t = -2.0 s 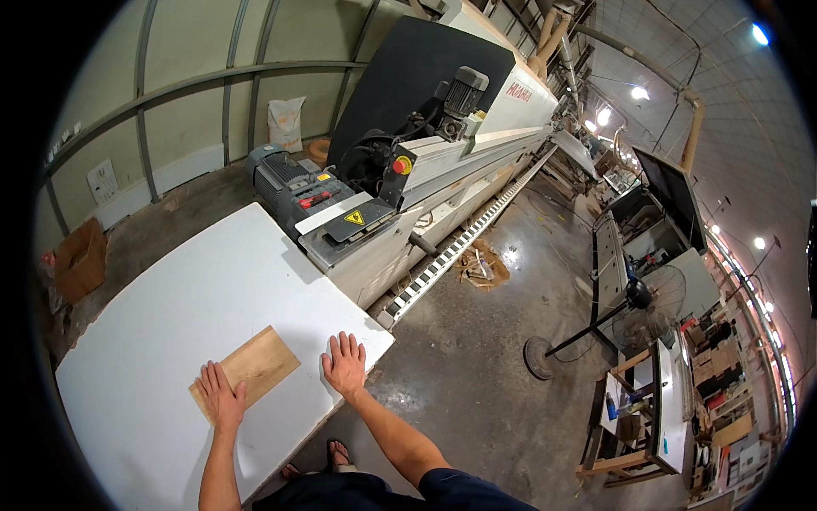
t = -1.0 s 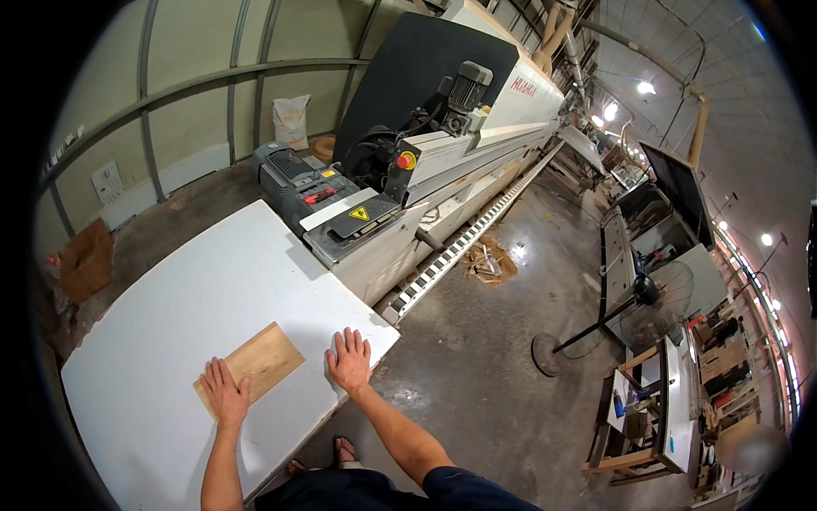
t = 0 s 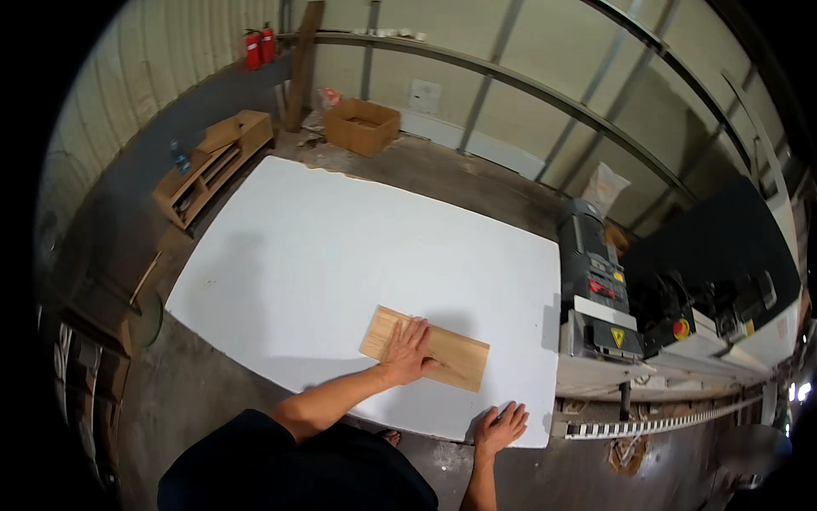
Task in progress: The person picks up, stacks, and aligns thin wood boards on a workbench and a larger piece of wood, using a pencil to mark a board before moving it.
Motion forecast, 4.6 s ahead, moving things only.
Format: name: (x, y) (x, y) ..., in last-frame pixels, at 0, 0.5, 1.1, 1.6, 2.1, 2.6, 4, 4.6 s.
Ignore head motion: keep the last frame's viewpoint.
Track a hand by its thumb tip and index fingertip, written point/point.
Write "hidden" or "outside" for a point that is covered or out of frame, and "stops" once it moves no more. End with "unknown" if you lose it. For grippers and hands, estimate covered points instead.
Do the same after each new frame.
left hand: (437, 363)/(427, 328) (443, 361)/(433, 328) (443, 367)/(438, 336) (372, 365)/(374, 340) (372, 352)/(378, 336) stops
right hand: (495, 412)/(515, 405) (500, 409)/(517, 405) (505, 410)/(520, 408) (486, 401)/(508, 391) (479, 397)/(496, 386) (477, 395)/(494, 385) unknown

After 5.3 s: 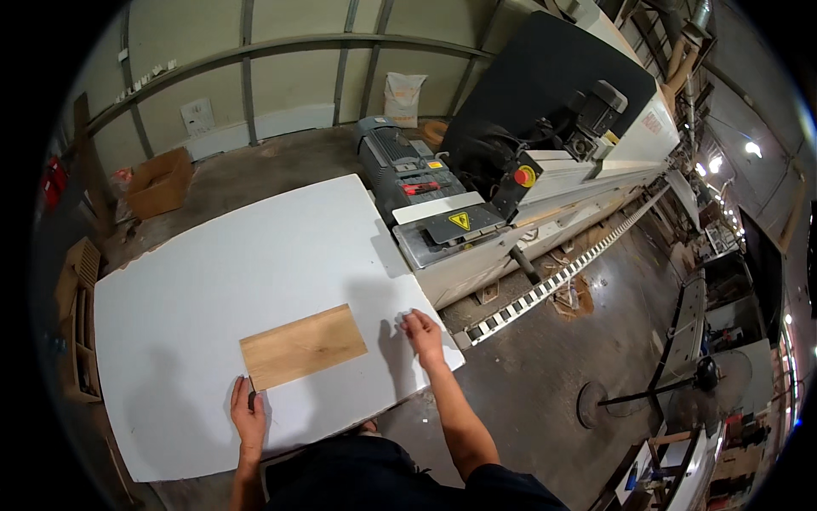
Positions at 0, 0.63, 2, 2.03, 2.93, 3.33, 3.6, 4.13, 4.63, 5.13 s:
thin oak-look wood board: hidden (497, 231) (366, 281) (362, 279) (326, 302) (306, 336) (307, 347) stops
left hand: (256, 398)/(245, 380) (251, 387)/(240, 371) (317, 340)/(328, 344) (314, 342)/(325, 345) (273, 374)/(283, 362) (253, 390)/(261, 380) (258, 387)/(266, 380) (253, 391)/(250, 386) (267, 396)/(258, 377) (266, 387)/(257, 366)
right hand: (409, 316)/(410, 311) (464, 263)/(458, 267) (350, 322)/(346, 323) (344, 324)/(341, 325) (334, 347)/(328, 342) (387, 315)/(386, 306) (371, 330)/(369, 324) (369, 345)/(371, 332) (374, 360)/(373, 335) (371, 353)/(370, 334)

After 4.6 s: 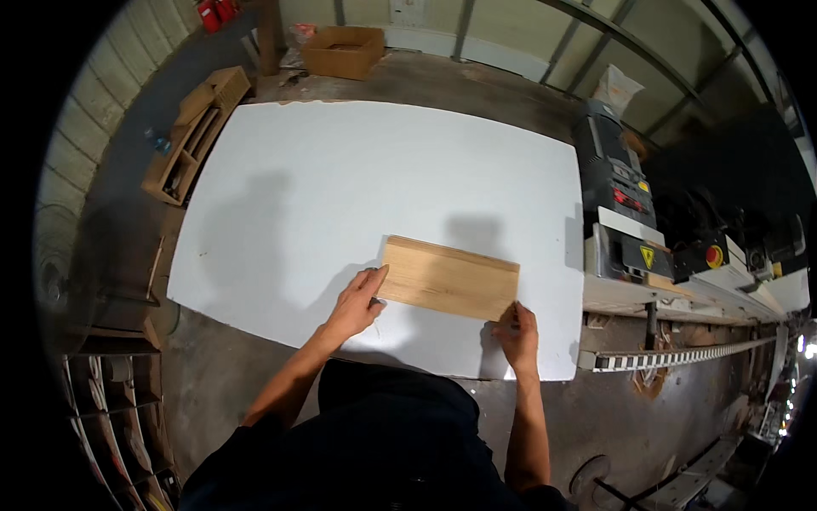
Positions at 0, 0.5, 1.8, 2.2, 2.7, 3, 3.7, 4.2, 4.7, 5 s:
thin oak-look wood board: (449, 278) (452, 275) (421, 263) hidden hidden hidden hidden hidden hidden hidden
thin oak-look wood board: (659, 280) (659, 280) (545, 263) (483, 275) (458, 279) (461, 280) stops
left hand: (381, 300)/(384, 277) (384, 289)/(389, 267) (462, 278)/(466, 269) (408, 263)/(416, 251) (386, 268)/(380, 240) (385, 295)/(384, 254) (383, 290)/(386, 250) stops
right hand: (501, 326)/(516, 304) (503, 319)/(515, 302) (480, 302)/(476, 305) (540, 299)/(539, 291) (504, 311)/(513, 301) (506, 320)/(513, 305) (506, 317)/(513, 303) stops

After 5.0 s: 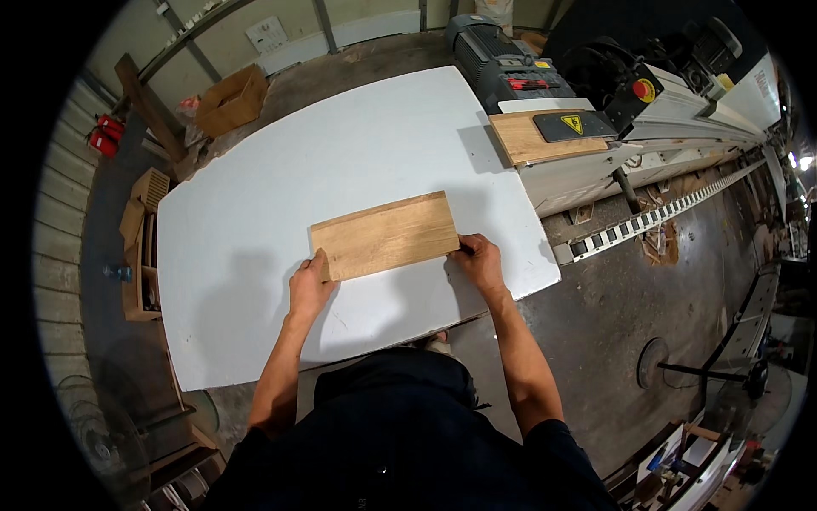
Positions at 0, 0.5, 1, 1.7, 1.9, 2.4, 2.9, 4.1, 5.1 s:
thin oak-look wood board: (543, 138) (543, 138) (543, 138) (543, 138) (538, 129) (421, 158) (334, 213) (278, 213) (369, 239)
left hand: (334, 286)/(318, 251) (334, 283)/(319, 248) (334, 284)/(321, 246) (339, 282)/(316, 242) (378, 256)/(360, 227) (360, 229)/(368, 216) (316, 247)/(331, 230) (286, 229)/(273, 188) (335, 284)/(322, 255)
right hand: (455, 254)/(457, 238) (455, 254)/(456, 237) (458, 254)/(458, 243) (496, 170)/(490, 175) (493, 168)/(490, 177) (416, 251)/(411, 250) (484, 202)/(479, 196) (496, 186)/(502, 166) (462, 256)/(463, 229)

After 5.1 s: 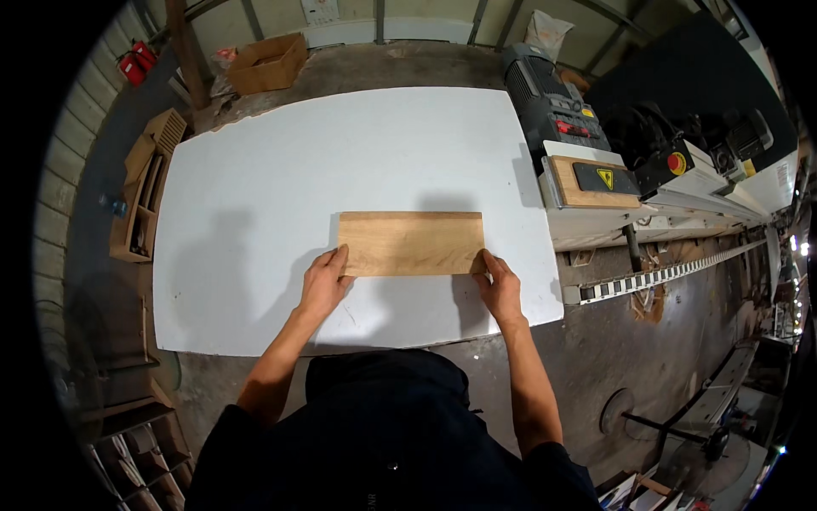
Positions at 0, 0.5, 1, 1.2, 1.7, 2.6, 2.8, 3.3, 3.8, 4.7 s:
thin oak-look wood board: (587, 184) (587, 184) (587, 184) (587, 184) (557, 189) (393, 238) (359, 250) (341, 246) (310, 242) (410, 200)
left hand: (349, 276)/(343, 245) (347, 275)/(343, 246) (346, 274)/(345, 249) (346, 279)/(342, 249) (426, 258)/(423, 241) (350, 250)/(360, 227) (333, 257)/(353, 244) (323, 256)/(350, 255) (317, 259)/(339, 255) (311, 263)/(329, 254)
right hand: (479, 277)/(486, 252) (478, 275)/(484, 253) (477, 276)/(483, 257) (487, 259)/(497, 245) (520, 220)/(517, 231) (531, 225)/(549, 201) (536, 224)/(548, 198) (528, 225)/(547, 195) (515, 221)/(545, 188) (515, 224)/(529, 193)

